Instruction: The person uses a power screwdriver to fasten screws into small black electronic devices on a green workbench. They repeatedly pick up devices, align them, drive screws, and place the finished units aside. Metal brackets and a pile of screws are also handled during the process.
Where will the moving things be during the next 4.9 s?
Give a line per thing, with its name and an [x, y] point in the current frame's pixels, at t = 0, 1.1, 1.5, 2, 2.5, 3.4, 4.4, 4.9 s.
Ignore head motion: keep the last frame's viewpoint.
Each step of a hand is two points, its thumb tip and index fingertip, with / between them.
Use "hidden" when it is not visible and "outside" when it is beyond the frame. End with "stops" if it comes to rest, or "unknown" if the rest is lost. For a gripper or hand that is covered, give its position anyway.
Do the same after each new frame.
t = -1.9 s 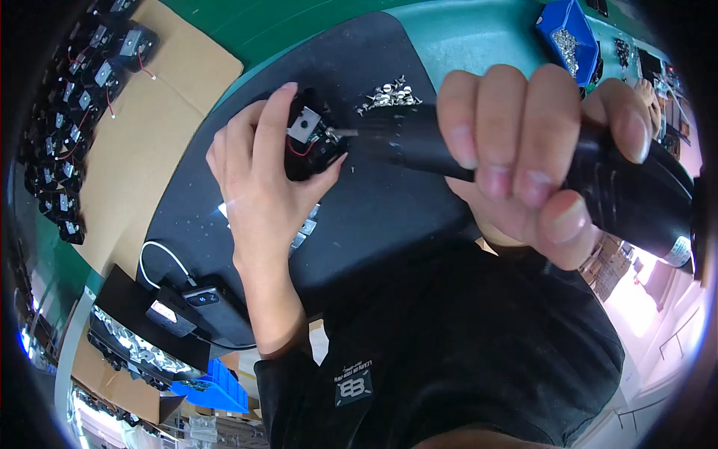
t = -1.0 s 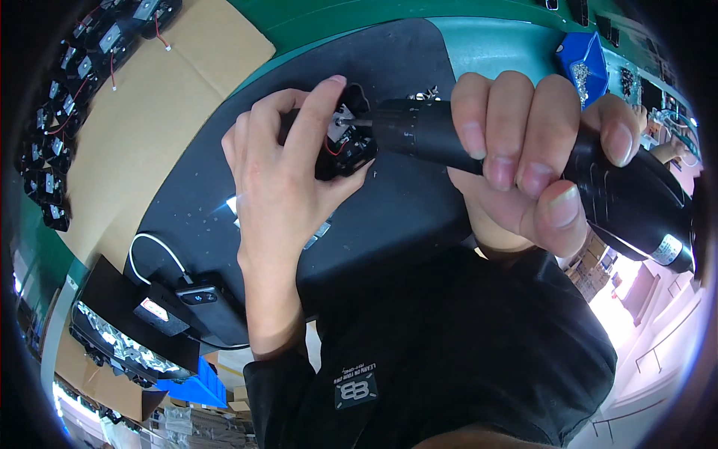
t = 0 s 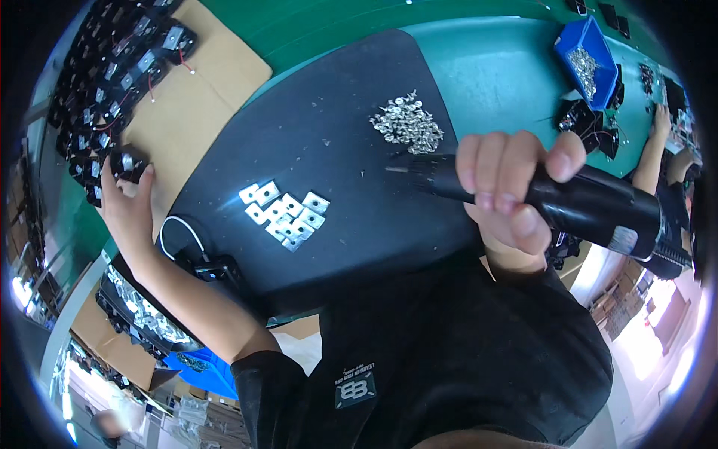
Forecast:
black power screwdriver: [544, 196] [566, 185] [620, 277] [623, 285] [624, 290] [579, 216] [575, 229] [575, 233]
black device with red wire: [573, 116] [573, 116] [573, 116] [573, 116] [568, 119] [344, 160] stops
square metal bracket: hidden [271, 178] [388, 147] [546, 139] [568, 117] [335, 187] hidden hidden
small silver screw: hidden hidden [565, 202] [599, 223] [602, 226] [457, 184] [442, 197] [442, 208]
left hand: [147, 167]/[111, 158] [264, 184]/[255, 181] [367, 150]/[365, 137] [535, 135]/[537, 124] [564, 117]/[558, 106] [319, 197]/[311, 188] [409, 221]/[413, 185] [414, 213]/[421, 198]
right hand: [515, 222]/[566, 168] [573, 231]/[628, 157] [589, 309]/[635, 290] [598, 307]/[632, 293] [602, 311]/[635, 301] [589, 251]/[625, 201] [595, 287]/[635, 237] [594, 292]/[637, 244]

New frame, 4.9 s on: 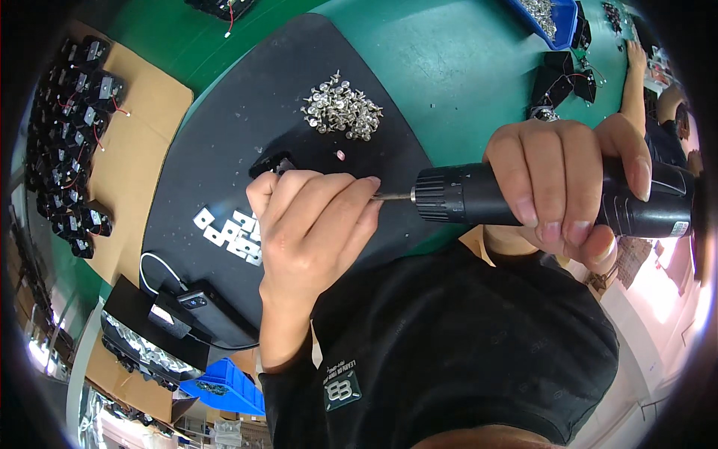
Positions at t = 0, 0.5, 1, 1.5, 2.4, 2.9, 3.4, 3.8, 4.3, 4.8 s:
black power screwdriver: [553, 196] [542, 191] [417, 194] [404, 195] [568, 161] [489, 125] [461, 99] [515, 137] [539, 123] [523, 127]
black device with red wire: [274, 168] [274, 168] [303, 185] [306, 186] [124, 179] [96, 211] stops
black device with red wire: [224, 7] [224, 7] [224, 7] [224, 7] [224, 7] [224, 7] [224, 7] [224, 7] [174, 50] [217, 152]
square metal bracket: hidden [286, 170] [296, 172] [300, 172] [118, 181] [95, 209] stops
square metal bracket: hidden hidden hidden hidden hidden hidden [237, 218] [177, 147] [194, 144] [214, 141]
small silver screw: [374, 198] [353, 197] [249, 200] [244, 196] hidden hidden hidden hidden hidden hidden
small silver screw: hidden hidden hidden hidden hidden hidden hidden [296, 134] [333, 119] [328, 126]
left hand: [366, 205]/[365, 188] [333, 228]/[274, 152] [308, 204]/[274, 151] [314, 208]/[282, 151] [145, 190]/[99, 172] [115, 218]/[75, 219] [245, 226]/[228, 213] [185, 150]/[169, 161] [163, 58]/[148, 63] [201, 147]/[183, 128]
right hand: [593, 272]/[645, 199] [580, 263]/[630, 180] [443, 262]/[494, 151] [412, 258]/[464, 183] [617, 219]/[663, 152] [490, 157]/[537, 49] [514, 130]/[544, 6] [586, 220]/[630, 110] [591, 212]/[631, 117] [595, 200]/[619, 102]

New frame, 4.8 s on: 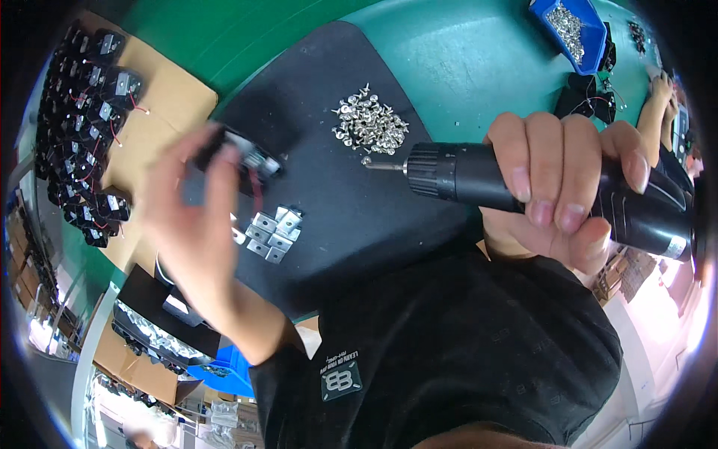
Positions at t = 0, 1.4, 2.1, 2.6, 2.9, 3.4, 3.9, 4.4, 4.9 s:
black power screwdriver: [552, 189] [527, 246] [436, 214] [424, 209] [420, 207] [425, 213] [404, 213] [401, 222] [398, 209]
black device with red wire: [241, 161] [295, 191] [301, 179] stops
square metal bracket: [238, 146] [285, 174] [295, 165] stops
small silver screw: [366, 162] [322, 232] [252, 211] [247, 207] [243, 208] [246, 208] [240, 208] stops
left hand: [224, 152]/[205, 132] [330, 205]/[255, 142] [321, 189]/[292, 127] [319, 190]/[293, 127] [320, 193]/[294, 129] [320, 193]/[293, 129] [320, 192]/[294, 129] [316, 197]/[293, 127] [315, 197]/[293, 127]
right hand: [601, 267]/[646, 187] [559, 309]/[626, 245] [442, 263]/[503, 192] [409, 249]/[461, 188] [414, 250]/[482, 157] [442, 269]/[540, 194] [429, 266]/[507, 200] [436, 284]/[514, 231] [435, 263]/[485, 195]

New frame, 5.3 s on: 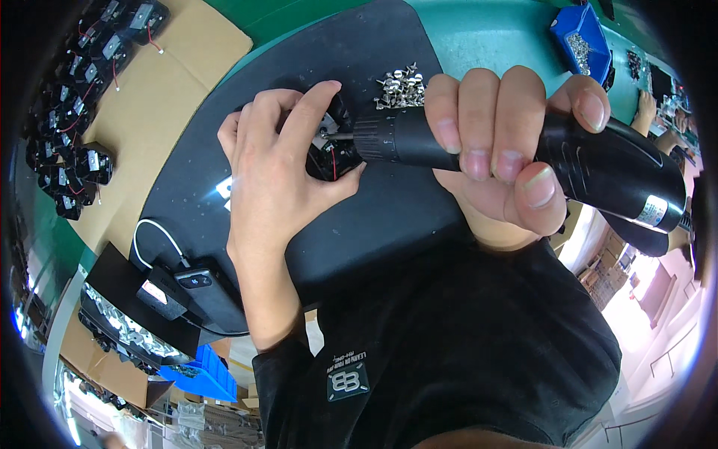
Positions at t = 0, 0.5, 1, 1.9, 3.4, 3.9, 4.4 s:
black power screwdriver: [522, 146] [518, 139] [518, 146] [541, 158] [570, 218] [583, 195] [584, 199]
black device with red wire: [330, 141] [329, 142] [331, 142] [325, 140] [325, 157] [320, 149] [324, 141]
small silver screw: [324, 134] [322, 133] [323, 133] hidden [340, 165] [402, 155] [403, 199]
left hand: [337, 171]/[332, 91] [338, 172]/[332, 92] [340, 168]/[333, 91] [344, 166]/[320, 90] [345, 170]/[320, 82] [316, 143]/[309, 109] [369, 199]/[357, 157]
right hand: [538, 203]/[613, 134] [539, 186]/[602, 100] [525, 201]/[599, 123] [530, 203]/[632, 99] [587, 293]/[681, 233] [598, 252]/[657, 186] [616, 253]/[664, 180]

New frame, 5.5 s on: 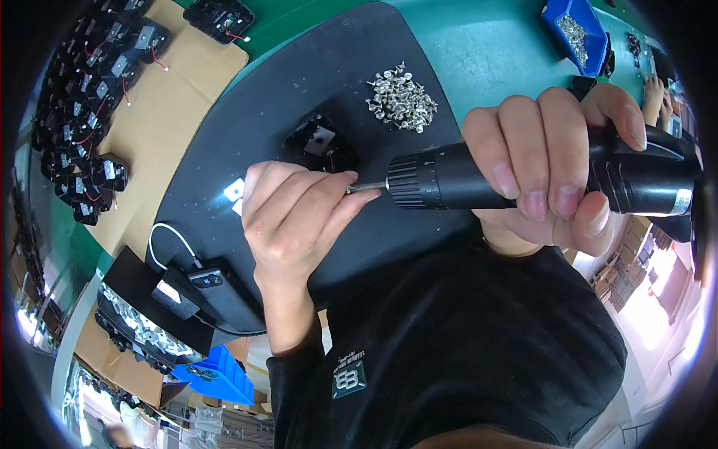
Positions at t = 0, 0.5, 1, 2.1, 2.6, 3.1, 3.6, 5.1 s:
black power screwdriver: [544, 174] [513, 174] [516, 172] [529, 173] [514, 148] [509, 133] [519, 158] [519, 175]
black device with red wire: [321, 146] [321, 146] [321, 146] [321, 146] [335, 150] [339, 144] [341, 139] [137, 133]
square metal bracket: [320, 140] [320, 140] [320, 140] hidden [330, 134] [334, 132] [335, 125] [136, 129]
small silver screw: [349, 189] hidden hidden [345, 187] [321, 149] [317, 136] hidden hidden
left hand: [363, 197]/[344, 177] [379, 198]/[354, 176] [385, 200]/[360, 186] [376, 209]/[326, 151] [344, 170]/[316, 101] [345, 167]/[326, 98] [348, 162]/[331, 94] [181, 298]/[150, 275]
right hand: [600, 246]/[649, 146] [595, 238]/[631, 152] [599, 237]/[638, 152] [597, 236]/[638, 156] [529, 183]/[600, 90] [517, 160]/[575, 78] [459, 178]/[526, 126] [520, 201]/[544, 144]

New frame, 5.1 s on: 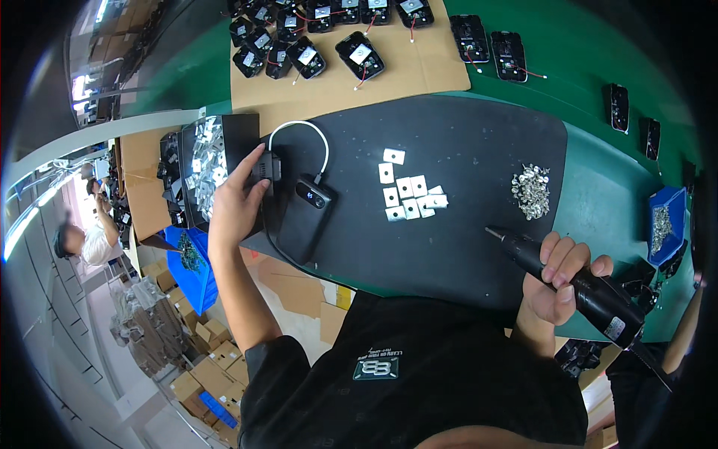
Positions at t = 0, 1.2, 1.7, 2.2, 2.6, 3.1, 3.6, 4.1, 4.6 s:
black power screwdriver: [572, 278] [571, 272] [572, 275] [576, 274] [578, 276] [602, 285] [619, 286] [627, 289] [620, 347]
black device with red wire: [508, 56] [508, 56] [508, 56] [508, 56] [508, 56] [508, 56] [508, 56] [510, 51] [620, 119]
small black box with cable: [266, 171] [273, 182] [276, 179] [286, 191] [274, 174] [281, 174] [292, 173] hidden hidden
black power bank: [305, 218] [305, 218] [305, 218] [305, 218] [304, 195] [325, 196] [359, 202] [425, 213] hidden
left hand: [267, 186]/[261, 148] [249, 189]/[261, 149] [269, 184]/[261, 153] [299, 209]/[285, 164] [326, 194]/[322, 163] [321, 143]/[300, 119] [465, 66]/[495, 8] [513, 76]/[520, 25] [609, 140]/[649, 95]
right hand: [562, 295]/[596, 269] [562, 285]/[593, 255] [564, 287]/[595, 257] [564, 291]/[599, 258] [560, 293]/[598, 260] [592, 303]/[633, 279] [622, 290]/[655, 274] [625, 292]/[656, 274] [604, 350]/[637, 344]

